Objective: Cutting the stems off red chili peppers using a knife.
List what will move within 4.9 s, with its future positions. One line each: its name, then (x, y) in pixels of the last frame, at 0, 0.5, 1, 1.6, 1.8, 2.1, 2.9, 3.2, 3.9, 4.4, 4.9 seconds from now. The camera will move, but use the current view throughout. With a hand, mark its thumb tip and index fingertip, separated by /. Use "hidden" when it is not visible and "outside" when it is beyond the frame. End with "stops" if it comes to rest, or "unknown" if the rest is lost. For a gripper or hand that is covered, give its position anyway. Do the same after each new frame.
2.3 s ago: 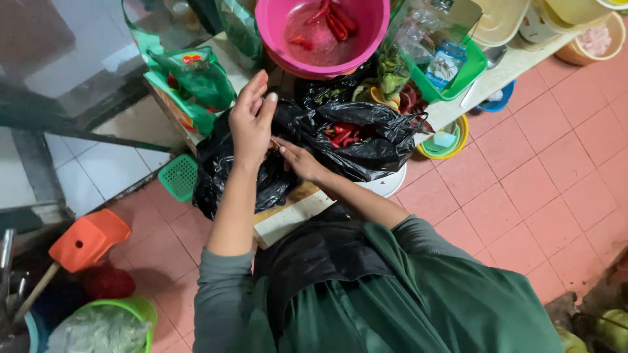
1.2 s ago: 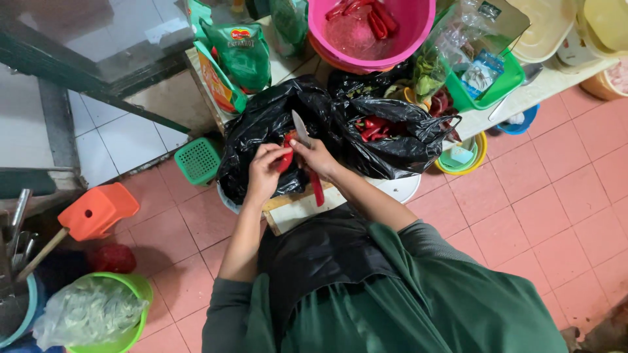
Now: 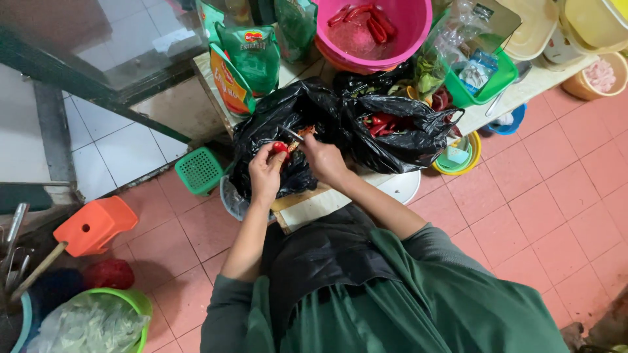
red-handled knife: (310, 146) (308, 156) (324, 163) (305, 156) (305, 157) (306, 156) (306, 161) (304, 164) (300, 176) (321, 147) (367, 70)
red chili pepper: (280, 149) (277, 151) (275, 150) (277, 141) (278, 145) (276, 152) (267, 149) (265, 150) (262, 151) (269, 131) (352, 74)
left hand: (284, 153)/(282, 145) (283, 151)/(279, 145) (276, 147)/(275, 141) (287, 155)/(278, 152) (282, 157)/(271, 147) (285, 161)/(278, 142) (277, 159)/(262, 139) (277, 158)/(260, 139) (271, 158)/(252, 144) (269, 124)/(254, 113) (352, 70)/(358, 61)
right hand: (304, 146)/(309, 142) (293, 156)/(299, 152) (303, 162)/(311, 158) (291, 158)/(288, 150) (295, 159)/(288, 140) (296, 154)/(290, 141) (296, 160)/(286, 140) (292, 163)/(284, 141) (291, 154)/(284, 143) (310, 141)/(304, 127) (355, 78)/(359, 57)

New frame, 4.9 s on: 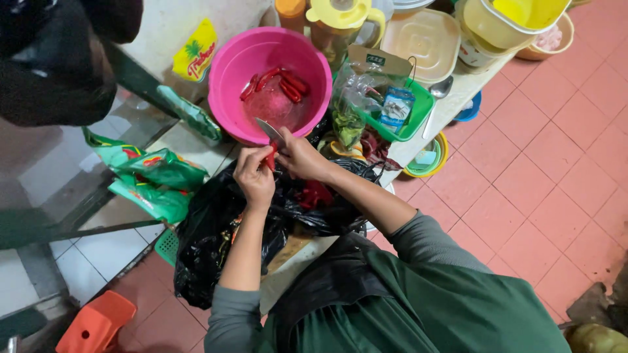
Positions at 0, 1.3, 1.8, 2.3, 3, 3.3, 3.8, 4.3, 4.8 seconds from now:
red-handled knife: (286, 144) (310, 115) (284, 121) (304, 122) (269, 243) (259, 247) (262, 240) (267, 235) (261, 262)
red chili pepper: (270, 157) (279, 101) (266, 122) hidden hidden hidden hidden hidden hidden
red chili pepper: hidden hidden hidden hidden (242, 247) (238, 258) (242, 260) (247, 256) (229, 262)
left hand: (268, 154)/(269, 148) (276, 111)/(271, 105) (280, 130)/(273, 132) (267, 175)/(246, 154) (240, 263)/(232, 257) (244, 262)/(234, 255) (246, 259)/(234, 253) (252, 260)/(243, 256) (235, 262)/(232, 256)
right hand: (277, 155)/(273, 136) (302, 119)/(296, 100) (283, 126)/(283, 115) (298, 126)/(291, 97) (260, 250)/(255, 243) (250, 259)/(239, 246) (244, 252)/(243, 246) (249, 237)/(257, 246) (247, 264)/(245, 257)

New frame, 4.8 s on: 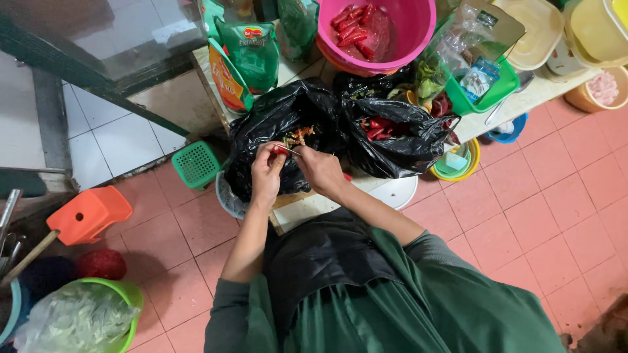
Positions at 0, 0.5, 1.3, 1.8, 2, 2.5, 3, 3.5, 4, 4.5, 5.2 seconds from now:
red-handled knife: (311, 161) (313, 160) (340, 165) (316, 153) (312, 157) (312, 164) (310, 158) (311, 152) (305, 168) stops
red chili pepper: (279, 151) (288, 152) (282, 151) (299, 144) (290, 153) (289, 154) (286, 149) (279, 150) (273, 147) (276, 147) (267, 151)
left hand: (285, 153)/(283, 147) (294, 154)/(293, 147) (285, 152)/(283, 144) (302, 164)/(295, 152) (295, 154)/(283, 149) (282, 152)/(276, 143) (282, 152)/(281, 146) (286, 156)/(272, 142) (283, 157)/(266, 141) (272, 153)/(267, 149) (269, 148)/(262, 144)
right hand: (296, 158)/(298, 150) (302, 160)/(306, 154) (314, 162)/(327, 161) (300, 153)/(299, 145) (295, 167)/(298, 151) (298, 160)/(298, 148) (302, 159)/(298, 139) (300, 153)/(298, 139) (296, 163)/(292, 146) stops

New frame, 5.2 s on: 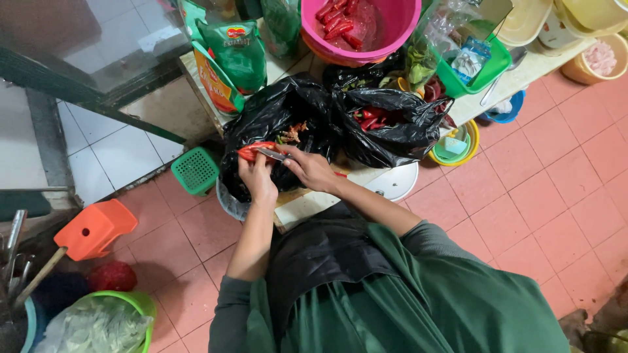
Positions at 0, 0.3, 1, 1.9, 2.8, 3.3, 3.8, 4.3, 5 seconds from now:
red-handled knife: (299, 163) (298, 163) (312, 156) (378, 93) (307, 168) (313, 141) (304, 144) (308, 140) (312, 149)
red chili pepper: (258, 151) (264, 153) (260, 147) (405, 68) (354, 20) stops
curved red chili pepper: hidden hidden hidden hidden (261, 159) (270, 149) (283, 146) (282, 153) (276, 157)
left hand: (261, 148)/(254, 144) (259, 151)/(260, 147) (247, 151)/(248, 148) (366, 92)/(375, 83) (257, 165)/(259, 155) (263, 151)/(260, 146) (282, 149)/(277, 139) (291, 156)/(284, 144) (294, 159)/(289, 148)
right hand: (287, 161)/(282, 144) (284, 160)/(279, 138) (301, 135)/(295, 127) (368, 93)/(372, 79) (298, 165)/(294, 158) (304, 140)/(299, 129) (292, 150)/(286, 134) (288, 143)/(287, 137) (294, 144)/(296, 150)

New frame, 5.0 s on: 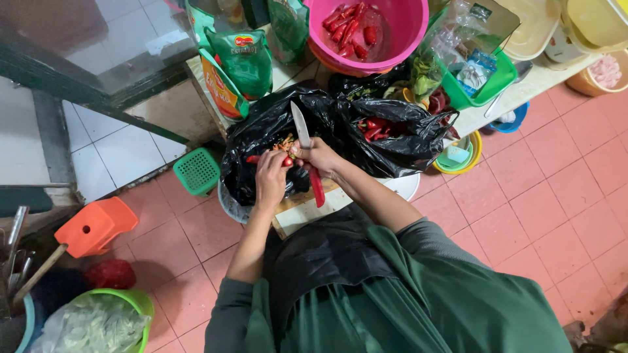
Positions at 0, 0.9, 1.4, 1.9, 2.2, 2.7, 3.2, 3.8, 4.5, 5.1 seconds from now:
red-handled knife: (308, 153) (307, 164) (322, 165) (309, 155) (301, 154) (307, 155) (311, 156) (300, 168) (300, 169) (306, 167)
curved red chili pepper: (273, 160) (271, 149) (268, 149) (278, 140) (272, 150) (283, 155) (283, 154) (272, 150) stops
left hand: (290, 163)/(285, 152) (273, 156)/(271, 147) (270, 156)/(267, 148) (283, 156)/(276, 148) (283, 154)/(269, 151) (277, 156)/(279, 151) (287, 164)/(277, 147) (282, 159)/(264, 147) (279, 156)/(264, 151) (263, 151)/(262, 147)
right hand: (291, 148)/(292, 154) (289, 164)/(292, 157) (312, 164)/(309, 158) (293, 146)/(294, 146) (288, 159)/(285, 144) (293, 154)/(290, 142) (300, 153)/(294, 147) (290, 168)/(284, 151) (289, 161)/(286, 148) (296, 158)/(288, 148)

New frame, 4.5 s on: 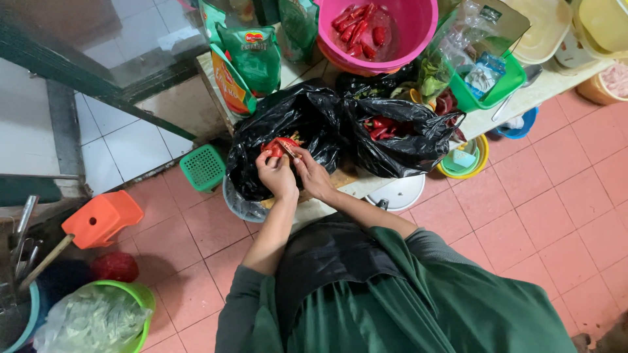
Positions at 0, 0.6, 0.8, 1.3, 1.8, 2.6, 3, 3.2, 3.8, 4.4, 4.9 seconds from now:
red-handled knife: (306, 169) (313, 167) (326, 159) (313, 156) (307, 167) (303, 174) (302, 174) (305, 174) (310, 153) (317, 142) (360, 115)
curved red chili pepper: (279, 147) (277, 152) (271, 152) (280, 157) (273, 161) (272, 162) (275, 161) (275, 160) (270, 157) (283, 147) (325, 117)
left hand: (286, 155)/(271, 150) (270, 150)/(269, 146) (262, 152)/(261, 149) (276, 154)/(276, 148) (272, 154)/(272, 153) (267, 154)/(268, 154) (269, 153)/(271, 154) (268, 155)/(270, 155) (261, 156)/(259, 154) (272, 154)/(272, 146) (320, 134)/(317, 119)
right hand: (296, 161)/(293, 148) (303, 158)/(295, 147) (316, 143)/(309, 132) (295, 152)/(293, 152) (293, 164)/(286, 149) (291, 163)/(285, 148) (291, 158)/(285, 146) (293, 154)/(285, 145) (290, 145)/(291, 141) (294, 144)/(291, 133) (335, 115)/(334, 92)

